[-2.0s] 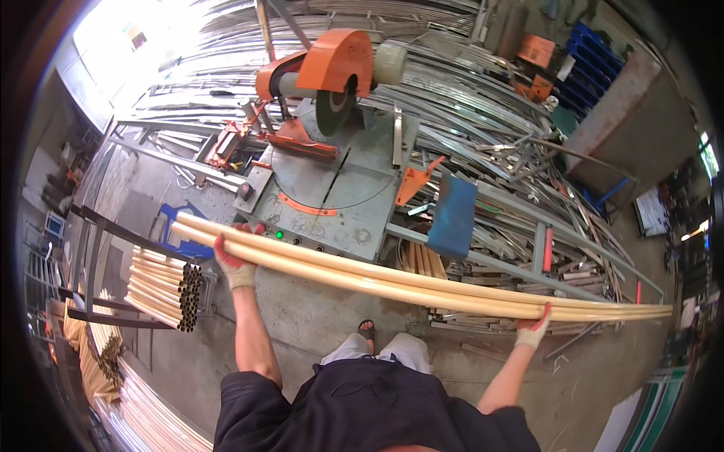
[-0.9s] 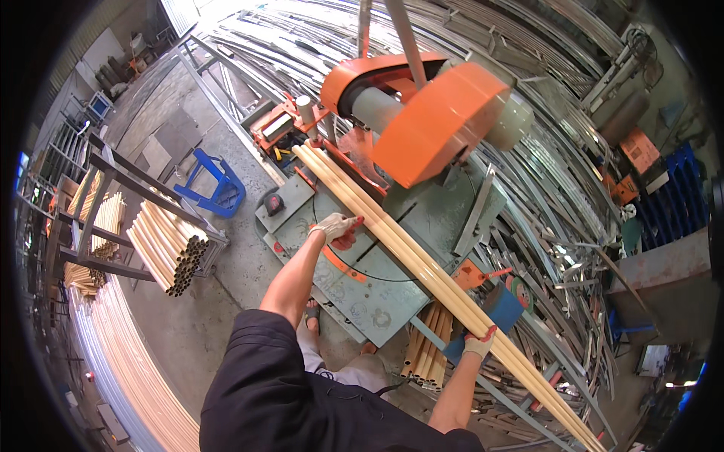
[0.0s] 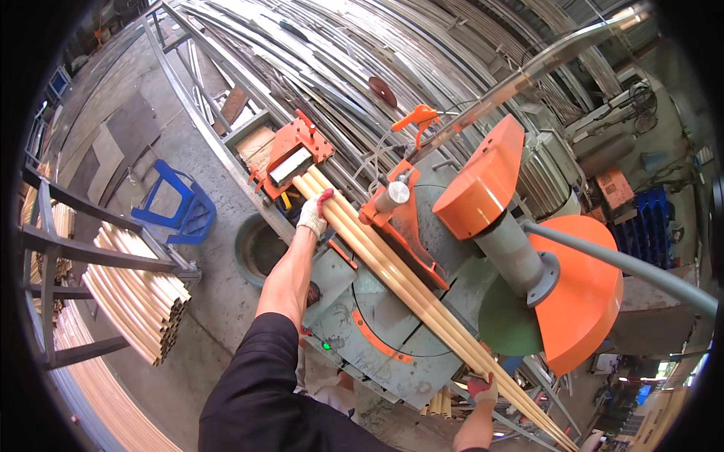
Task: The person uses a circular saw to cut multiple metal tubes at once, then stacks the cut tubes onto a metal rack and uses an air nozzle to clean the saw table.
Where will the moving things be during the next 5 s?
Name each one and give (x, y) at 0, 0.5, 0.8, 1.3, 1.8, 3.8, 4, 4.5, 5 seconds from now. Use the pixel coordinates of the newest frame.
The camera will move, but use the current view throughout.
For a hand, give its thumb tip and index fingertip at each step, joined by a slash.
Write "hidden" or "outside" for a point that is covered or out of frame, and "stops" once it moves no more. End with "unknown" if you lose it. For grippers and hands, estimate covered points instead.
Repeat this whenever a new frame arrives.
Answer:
bundle of long beige metal tubes: (428, 310) (422, 299) (439, 305) (441, 309) (445, 309) (488, 346) (453, 324) (437, 304) (452, 312)
left hand: (330, 190)/(334, 190) (322, 182)/(321, 181) (310, 174)/(308, 172) (315, 176)/(314, 173) (312, 180)/(311, 176) (298, 182)/(303, 170) (309, 193)/(308, 170) (314, 193)/(311, 209) (311, 185)/(319, 192)
right hand: (493, 371)/(482, 369) (419, 432)/(420, 437) (387, 424)/(386, 431) (337, 374)/(341, 376) (342, 382)/(343, 381) (480, 357)/(472, 359) (475, 369)/(469, 370) (355, 393)/(353, 393) (343, 386)/(344, 389)

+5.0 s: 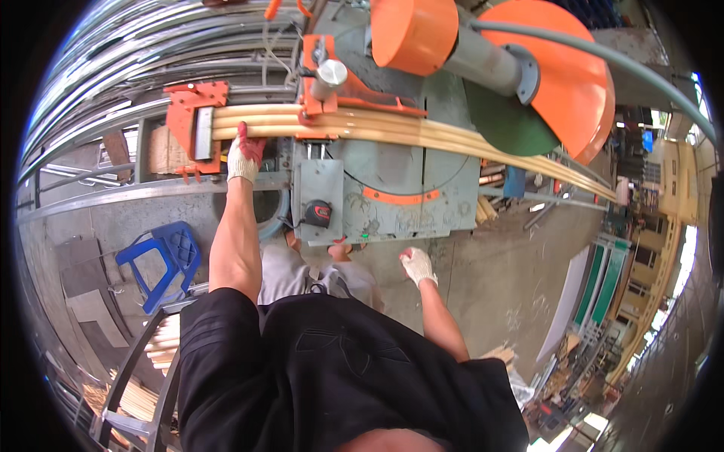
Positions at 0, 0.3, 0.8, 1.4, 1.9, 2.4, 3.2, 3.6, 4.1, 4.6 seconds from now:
bundle of long beige metal tubes: (452, 139) (443, 140) (434, 138) (439, 141) (520, 205) stops
orange circular saw head with lever: (557, 77) (557, 77) (557, 77) (557, 77) (557, 77) (550, 120) (529, 200) (514, 179) (514, 184) (518, 186)
left hand: (239, 123)/(249, 121) (241, 126)/(249, 125) (247, 122)/(252, 128) (247, 122)/(249, 127) (271, 86)/(254, 100) outside (560, 374)/(564, 344) (518, 375)/(507, 347) (523, 369)/(514, 345) (526, 369)/(515, 349)
right hand: (402, 254)/(404, 255) (389, 242)/(396, 247) (390, 244)/(398, 244) (396, 249)/(397, 248) (643, 251)/(639, 224) unknown

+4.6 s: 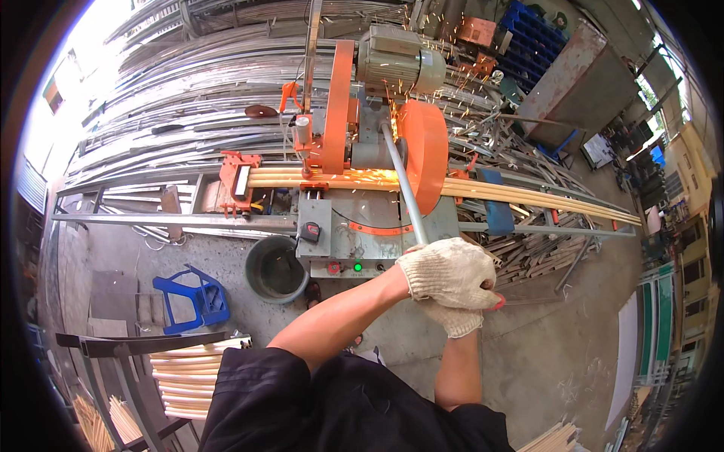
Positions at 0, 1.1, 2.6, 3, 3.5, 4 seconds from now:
orange circular saw head with lever: (422, 155) (421, 156) (417, 161) (420, 155) (424, 122) (426, 85)
left hand: (495, 302)/(477, 290) (491, 309)/(473, 296) (463, 323)/(449, 313) (435, 297)/(449, 280) (279, 209)/(277, 192) (278, 195)/(286, 174)
right hand: (427, 268)/(429, 262) (424, 278)/(426, 265) (407, 290)/(414, 269) (420, 285)/(424, 263) unknown

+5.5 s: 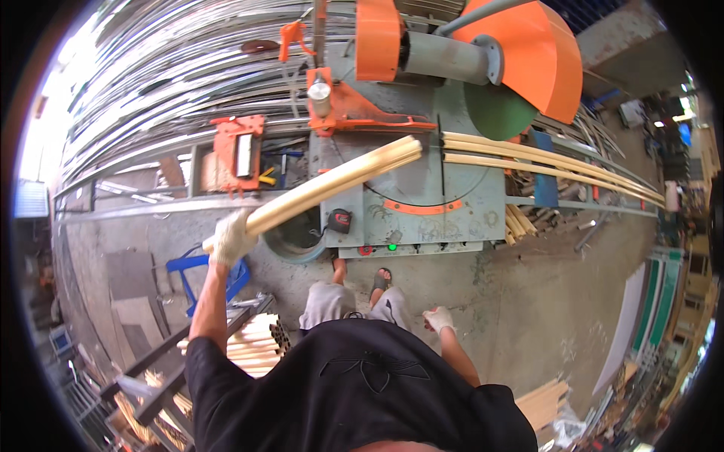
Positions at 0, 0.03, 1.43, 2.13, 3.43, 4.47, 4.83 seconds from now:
bundle of short beige metal tubes: (317, 190) (307, 200) (297, 377) (260, 388) (264, 390) hidden hidden
left hand: (252, 227)/(254, 213) (247, 245)/(246, 231) (317, 402)/(309, 402) (276, 371)/(279, 378) (281, 378)/(277, 393) (365, 266)/(366, 260) (467, 170)/(475, 150)
right hand: (425, 313)/(427, 317) (426, 308)/(428, 313) (440, 272)/(442, 272) (413, 248)/(416, 248) (392, 252)/(395, 252) (445, 319)/(447, 323) (461, 343)/(460, 344)

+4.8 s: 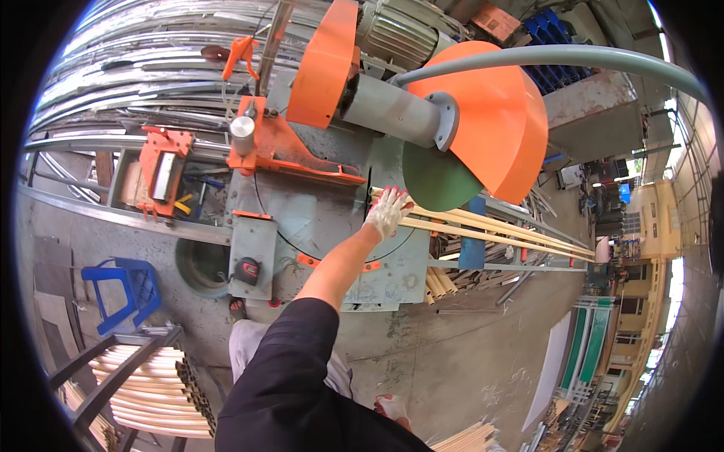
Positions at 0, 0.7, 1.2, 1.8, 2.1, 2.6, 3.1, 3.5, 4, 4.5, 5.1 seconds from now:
bundle of long beige metal tubes: (481, 228) (428, 218) (361, 203) (364, 211) (371, 202) (377, 210) (391, 205) (435, 205) stops
orange circular saw head with lever: (486, 119) (486, 119) (486, 119) (486, 119) (486, 119) (486, 119) (486, 119) (493, 123) (472, 254) (463, 268) (458, 262)
left hand: (395, 228)/(407, 208) (321, 210)/(333, 197) (206, 186)/(218, 169) (228, 185)/(236, 162) (218, 181)/(229, 156) (215, 186)/(227, 160) (207, 185)/(215, 153) (195, 267)/(178, 234) (322, 391)/(341, 371) outside/(444, 429) (415, 449)/(422, 424)
right hand: (376, 398)/(375, 399) (350, 375)/(348, 376) (332, 350)/(333, 352) (321, 349)/(323, 353) (333, 327)/(341, 329) (340, 318)/(344, 317) (533, 268)/(521, 249) unknown

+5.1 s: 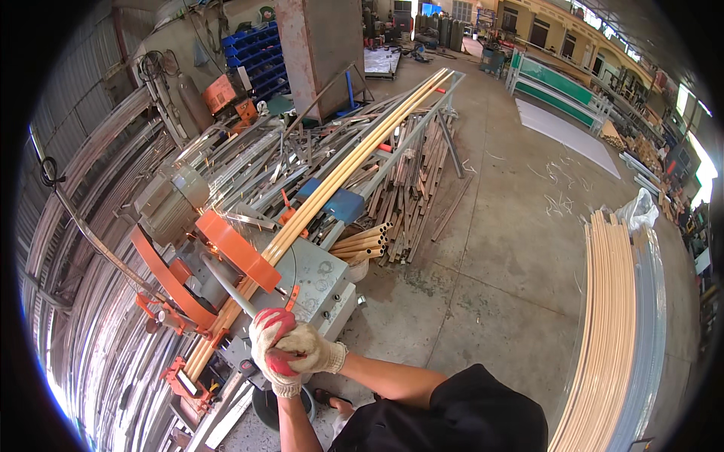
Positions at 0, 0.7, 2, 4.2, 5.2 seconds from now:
bundle of short beige metal tubes: hidden hidden hidden (230, 329) (249, 325)
orange circular saw head with lever: (238, 251) (238, 252) (230, 260) (208, 196) (208, 196)
left hand: (294, 343)/(287, 325) (294, 346)/(290, 325) (335, 359)/(317, 336) (215, 369)/(200, 347) (222, 367)/(212, 356)
right hand: (279, 362)/(274, 351) (284, 369)/(278, 358) (317, 375)/(306, 362) (135, 158)/(147, 155) (341, 345)/(352, 345)

